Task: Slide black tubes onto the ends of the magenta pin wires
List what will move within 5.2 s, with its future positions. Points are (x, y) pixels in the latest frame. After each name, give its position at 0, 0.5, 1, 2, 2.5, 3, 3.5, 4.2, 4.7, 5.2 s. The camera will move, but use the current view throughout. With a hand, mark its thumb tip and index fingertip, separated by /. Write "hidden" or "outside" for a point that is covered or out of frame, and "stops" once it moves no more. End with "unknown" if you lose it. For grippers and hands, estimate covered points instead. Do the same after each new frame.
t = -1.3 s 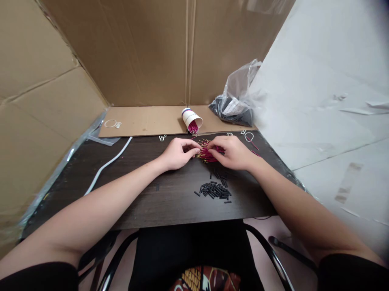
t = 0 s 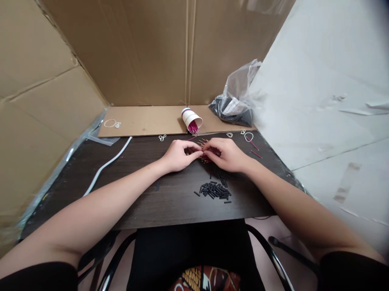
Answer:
magenta pin wire: (203, 150) (191, 139) (189, 140) (188, 139) (188, 139) hidden hidden hidden hidden hidden
short black tube: (199, 150) (182, 142) (181, 143) (179, 142) (178, 141) hidden hidden hidden hidden hidden
magenta pin wire: hidden hidden hidden (213, 140) (214, 142) (214, 142) (211, 143) (210, 145) (209, 146) (208, 147)
short black tube: hidden hidden hidden hidden (209, 174) (199, 145) (199, 145) (201, 146) stops
left hand: (204, 154)/(203, 152) (186, 140)/(185, 143) (186, 144)/(184, 144) (195, 147)/(196, 146) (208, 175)/(208, 177) (200, 145)/(199, 148) (200, 145)/(199, 148) (202, 149)/(203, 148) (203, 151)/(203, 151) (204, 152)/(204, 152)
right hand: (206, 152)/(205, 154) (215, 145)/(215, 140) (214, 159)/(216, 160) (218, 141)/(214, 141) (213, 143)/(216, 147) (215, 143)/(216, 146) (214, 146)/(215, 149) (215, 147)/(215, 150) (213, 149)/(214, 151) (211, 148)/(211, 152)

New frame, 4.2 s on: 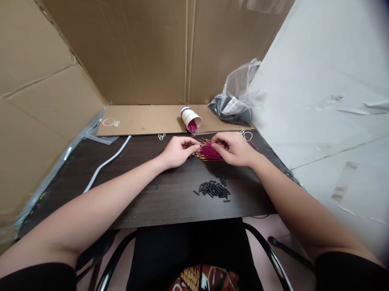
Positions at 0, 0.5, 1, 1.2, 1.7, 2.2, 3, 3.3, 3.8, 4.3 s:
magenta pin wire: (210, 144) (209, 145) (207, 146) (206, 146) (205, 149) (191, 138) (189, 138) stops
short black tube: (200, 145) (201, 146) (201, 148) (201, 148) (201, 150) (182, 141) (180, 140) stops
magenta pin wire: hidden hidden hidden hidden hidden hidden hidden (209, 151) (212, 142) (212, 140)
short black tube: hidden hidden hidden hidden hidden hidden hidden hidden (211, 170) (203, 159)
left hand: (201, 148)/(202, 148) (202, 150)/(203, 150) (203, 152)/(204, 151) (203, 152)/(203, 151) (205, 153)/(205, 150) (186, 140)/(186, 141) (183, 141)/(182, 140) (205, 159)/(207, 159) (208, 172)/(211, 173) (204, 162)/(203, 163)
right hand: (214, 146)/(214, 149) (212, 148)/(213, 150) (210, 148)/(210, 151) (210, 147)/(209, 151) (208, 150)/(207, 152) (213, 142)/(213, 136) (214, 159)/(215, 160) (212, 158)/(212, 162) (215, 142)/(214, 143) (217, 139)/(213, 142)

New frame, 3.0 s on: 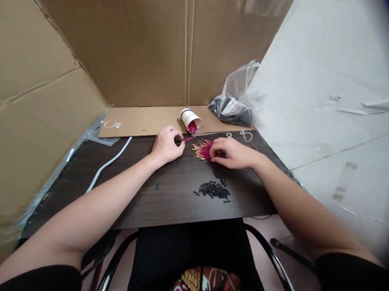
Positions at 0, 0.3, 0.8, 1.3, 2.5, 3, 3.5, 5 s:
magenta pin wire: hidden (209, 151) (212, 143) (212, 141) (205, 147) (204, 149) (204, 149) (190, 139)
short black tube: hidden hidden (211, 171) (203, 159) (201, 148) (200, 149) (201, 149) (181, 142)
left hand: (183, 142)/(182, 141) (205, 159)/(207, 159) (208, 172)/(211, 173) (204, 162)/(203, 163) (200, 149)/(201, 149) (201, 151)/(203, 151) (201, 151)/(204, 151) (183, 142)/(183, 145)
right hand: (214, 159)/(215, 161) (212, 159)/(212, 163) (215, 143)/(214, 144) (216, 140)/(213, 143) (208, 148)/(204, 151) (207, 149)/(204, 152) (207, 150)/(205, 154) (211, 146)/(211, 138)

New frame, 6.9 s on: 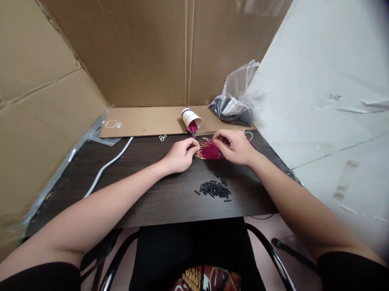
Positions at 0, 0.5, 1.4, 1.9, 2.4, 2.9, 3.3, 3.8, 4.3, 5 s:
magenta pin wire: (211, 141) (209, 144) (208, 146) (206, 147) (206, 147) (205, 147) (206, 146) (203, 149) (190, 139) (190, 139)
short black tube: (199, 147) (198, 145) (201, 147) (201, 148) (201, 149) (200, 148) (199, 148) (199, 150) (181, 141) (181, 141)
left hand: (198, 148)/(198, 152) (197, 145)/(197, 147) (201, 150)/(202, 149) (202, 151)/(203, 151) (202, 151)/(202, 150) (202, 151)/(202, 151) (203, 154)/(202, 146) (202, 152)/(204, 151) (184, 141)/(184, 143) (183, 143)/(182, 142)
right hand: (215, 142)/(214, 144) (214, 149)/(213, 151) (212, 148)/(211, 152) (210, 149)/(208, 153) (211, 148)/(209, 151) (211, 148)/(210, 152) (210, 148)/(208, 151) (205, 152)/(204, 154) (215, 144)/(216, 143) (219, 143)/(220, 146)

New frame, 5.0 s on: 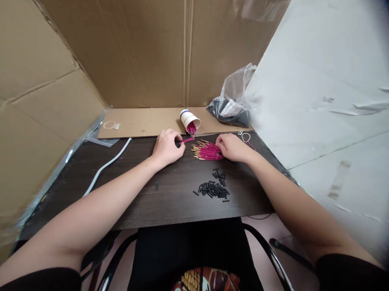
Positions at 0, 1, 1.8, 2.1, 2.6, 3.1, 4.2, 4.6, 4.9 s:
magenta pin wire: hidden (223, 142) (222, 163) (221, 166) (221, 156) (212, 154) (212, 155) (212, 151) (212, 148)
short black tube: hidden hidden hidden hidden hidden (203, 158) (202, 158) (200, 154) (201, 149)
left hand: (182, 144)/(180, 143) (211, 176)/(221, 174) (208, 170)/(209, 171) (206, 167)/(212, 165) (209, 166)/(214, 163) (201, 160)/(205, 161) (202, 160)/(202, 162) (200, 154)/(200, 157) (201, 149)/(201, 153)
right hand: (218, 144)/(218, 147) (223, 141)/(222, 145) (220, 165)/(225, 167) (218, 167)/(221, 170) (221, 155)/(222, 157) (214, 154)/(210, 156) (216, 155)/(215, 159) (214, 155)/(214, 156) (214, 150)/(215, 152)

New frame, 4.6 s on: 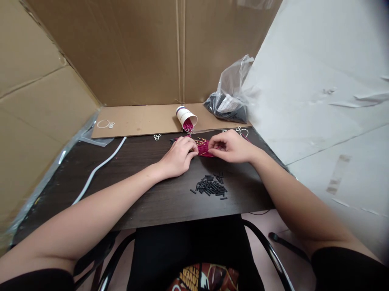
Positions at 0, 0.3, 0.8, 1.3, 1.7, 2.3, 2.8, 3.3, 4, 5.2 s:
magenta pin wire: (208, 149) (208, 145) (205, 146) (203, 147) (203, 147) (201, 148) (185, 138) (185, 138) (183, 139) hidden
short black tube: (196, 152) (197, 147) (198, 148) (198, 148) (199, 148) (197, 149) (176, 141) (176, 141) (172, 142) hidden
short black tube: hidden hidden hidden hidden hidden hidden hidden hidden (207, 175) (195, 142)
left hand: (196, 152)/(196, 155) (197, 147)/(197, 150) (199, 148)/(198, 151) (199, 148)/(199, 151) (199, 148)/(199, 151) (198, 150)/(198, 151) (178, 139)/(177, 142) (178, 142)/(177, 144) (208, 176)/(208, 178) (194, 145)/(196, 143)
right hand: (210, 152)/(210, 154) (210, 148)/(211, 149) (209, 149)/(209, 151) (207, 149)/(207, 151) (207, 149)/(207, 151) (205, 149)/(205, 151) (210, 145)/(210, 138) (213, 143)/(212, 144) (213, 139)/(214, 141) (207, 141)/(206, 142)

